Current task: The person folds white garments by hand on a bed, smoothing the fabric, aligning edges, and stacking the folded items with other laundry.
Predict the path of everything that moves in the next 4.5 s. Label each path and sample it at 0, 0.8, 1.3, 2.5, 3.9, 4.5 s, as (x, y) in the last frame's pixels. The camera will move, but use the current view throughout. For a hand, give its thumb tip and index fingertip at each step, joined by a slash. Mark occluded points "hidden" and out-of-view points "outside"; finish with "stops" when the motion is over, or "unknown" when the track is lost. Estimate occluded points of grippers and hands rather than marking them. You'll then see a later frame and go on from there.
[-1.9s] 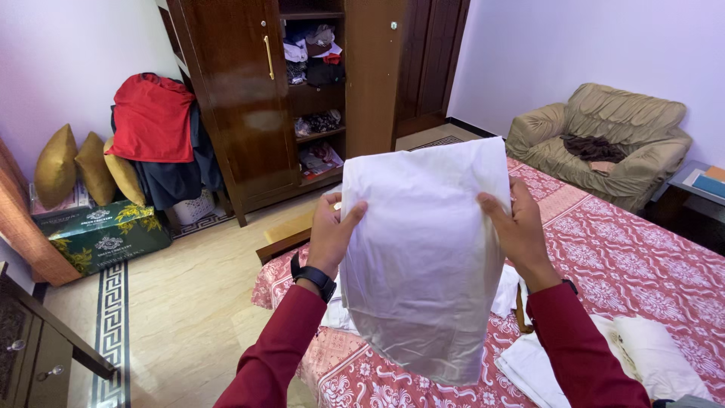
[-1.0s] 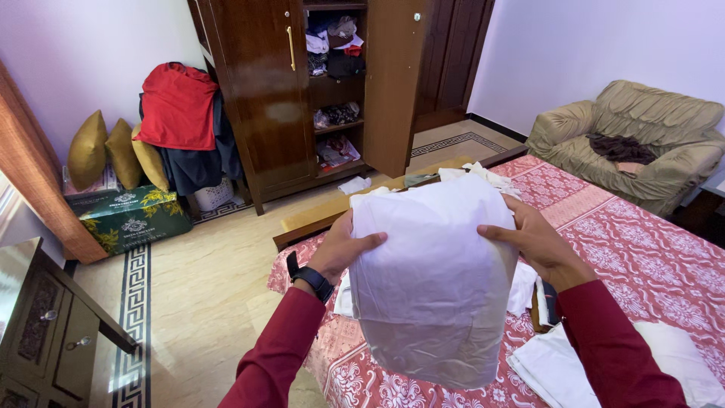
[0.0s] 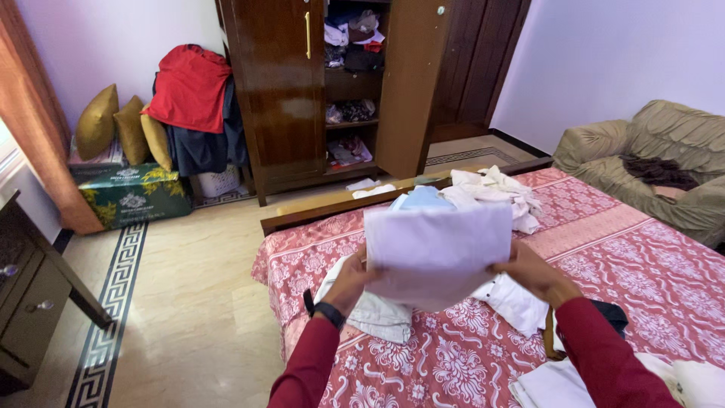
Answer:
white trousers: (437, 254) outside outside outside outside outside
left hand: (385, 271)/(383, 245) outside outside outside outside outside
right hand: (487, 269)/(482, 247) outside outside outside outside outside

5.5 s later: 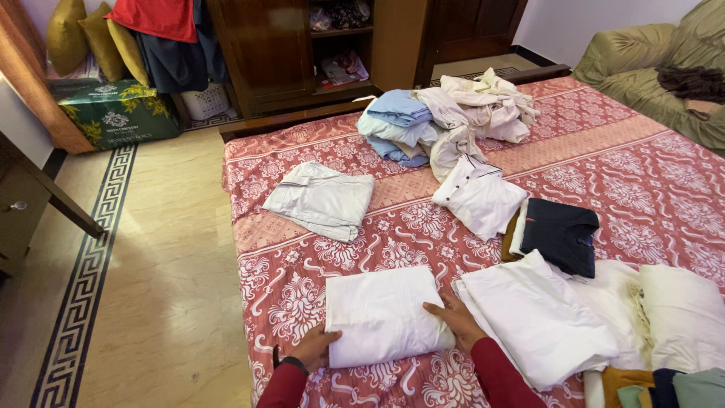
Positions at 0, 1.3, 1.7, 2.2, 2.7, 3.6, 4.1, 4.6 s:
white trousers: (385, 315) (423, 338) (418, 339) (411, 341) (414, 346) (486, 399) (509, 399) (512, 396)
left hand: (339, 333)/(341, 328) (370, 359)/(366, 341) (368, 359)/(365, 338) (350, 345)/(348, 340) (357, 355)/(352, 326) (424, 370)/(408, 354) (443, 376)/(447, 358) (449, 376)/(454, 333)
right hand: (426, 305)/(435, 296) (471, 328)/(472, 312) (465, 332)/(464, 315) (450, 329)/(462, 306) (447, 343)/(462, 308) (551, 404)/(576, 376) outside/(559, 381) outside/(573, 374)

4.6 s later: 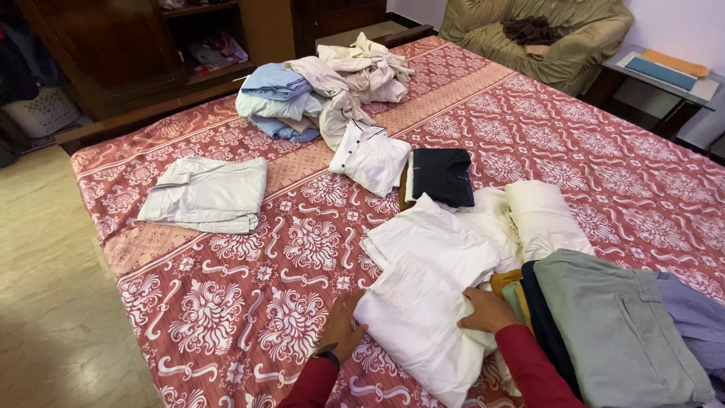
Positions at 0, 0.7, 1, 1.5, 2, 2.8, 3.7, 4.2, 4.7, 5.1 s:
white trousers: (424, 325) (422, 325) (416, 318) (416, 323) (415, 324) (420, 329) (434, 310) stops
off-white trousers with waistband: (206, 194) (206, 194) (206, 194) (206, 194) (206, 194) (206, 194) (192, 177) (201, 233) (230, 305) (259, 320)
left hand: (365, 328)/(361, 288) (388, 350)/(370, 300) (435, 377)/(401, 314) outside/(402, 328) (448, 398)/(413, 325) (295, 300)/(286, 270) (211, 256)/(218, 256) (158, 272)/(199, 251) (167, 320)/(191, 302) (132, 349)/(185, 314)
right hand: (459, 325)/(464, 290) (411, 322)/(413, 281) (430, 323)/(432, 288) (439, 312)/(438, 289) (436, 318)/(441, 285) (376, 276)/(377, 273) (238, 196)/(249, 205) (261, 249)/(262, 255) (311, 291)/(297, 300) (322, 303)/(331, 279)

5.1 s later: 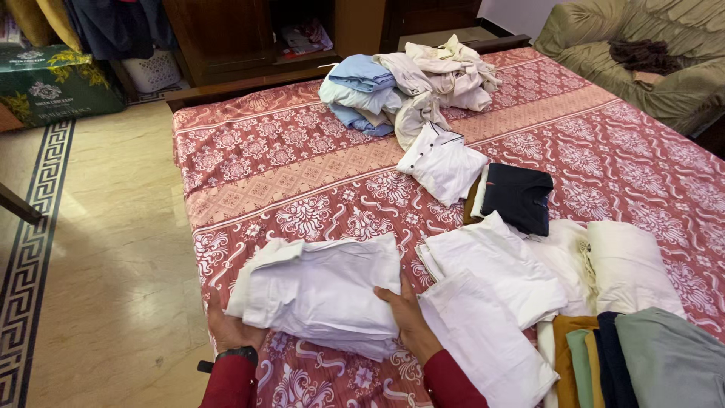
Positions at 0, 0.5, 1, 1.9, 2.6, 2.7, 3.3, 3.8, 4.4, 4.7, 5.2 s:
off-white trousers with waistband: (323, 291) (332, 299) (336, 300) (338, 299) (342, 298) (343, 299) (378, 297) (371, 299) (375, 295) (369, 292) (380, 287)
left hand: (208, 288)/(253, 268) (277, 308)/(268, 287) (317, 318)/(277, 286) (271, 316)/(263, 292) (275, 310)/(266, 288) (273, 311)/(265, 288) (271, 316)/(269, 294) (393, 362)/(385, 312) (344, 303)/(349, 295) (300, 297)/(318, 289) (268, 303)/(282, 292)
right hand: (376, 290)/(387, 269) (377, 309)/(392, 274) (298, 338)/(316, 305) (411, 290)/(404, 283) (413, 291)/(410, 280) (416, 290)/(418, 275) (508, 297)/(521, 258) (469, 278)/(456, 274) (385, 317)/(396, 310) (356, 318)/(364, 296) (345, 347)/(340, 326)

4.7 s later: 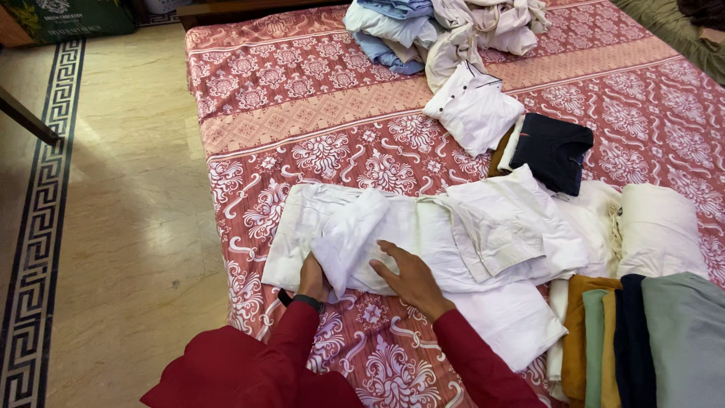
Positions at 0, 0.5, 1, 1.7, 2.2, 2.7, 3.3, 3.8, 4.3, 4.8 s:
off-white trousers with waistband: (391, 240) (402, 238) (396, 244) (392, 247) (394, 247) (394, 249) stops
left hand: (315, 242)/(333, 238) (284, 244)/(297, 236) (391, 297)/(402, 263) (372, 289)/(353, 260) (337, 274)/(332, 243) (344, 272)/(339, 245) (325, 256)/(328, 253) (314, 260)/(320, 249) (323, 263)/(316, 233) (334, 256)/(343, 251)
right hand: (373, 265)/(382, 246) (359, 292)/(355, 272) (418, 235)/(406, 229) (427, 243)/(411, 239) (419, 245)/(417, 240) (418, 241)/(418, 235) (330, 298)/(334, 283) (412, 264)/(419, 247) (482, 261)/(515, 243) (484, 252)/(525, 230)

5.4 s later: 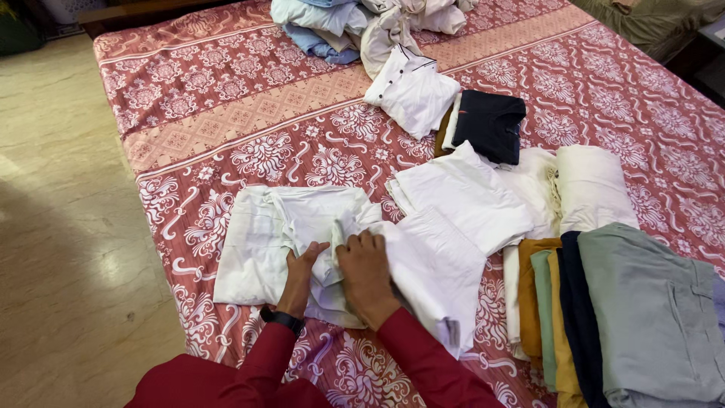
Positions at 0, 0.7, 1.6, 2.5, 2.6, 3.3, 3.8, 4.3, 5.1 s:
off-white trousers with waistband: (306, 249) (303, 243) (330, 246) (321, 241) (323, 240) (325, 246) stops
left hand: (310, 246)/(327, 244) (327, 245)/(333, 255) (303, 265)/(312, 249) (315, 251)/(327, 254) (322, 259)/(331, 256) (323, 269)/(328, 260) (312, 250)/(324, 249) (334, 272)/(334, 262) (288, 278)/(297, 266)
right hand: (350, 266)/(343, 255) (322, 302)/(310, 280) (420, 222)/(426, 211) (318, 280)/(314, 251) (325, 275)/(323, 250) (439, 207)/(412, 216) (398, 220)/(398, 220) (379, 234)/(376, 231) (389, 239)/(394, 209)

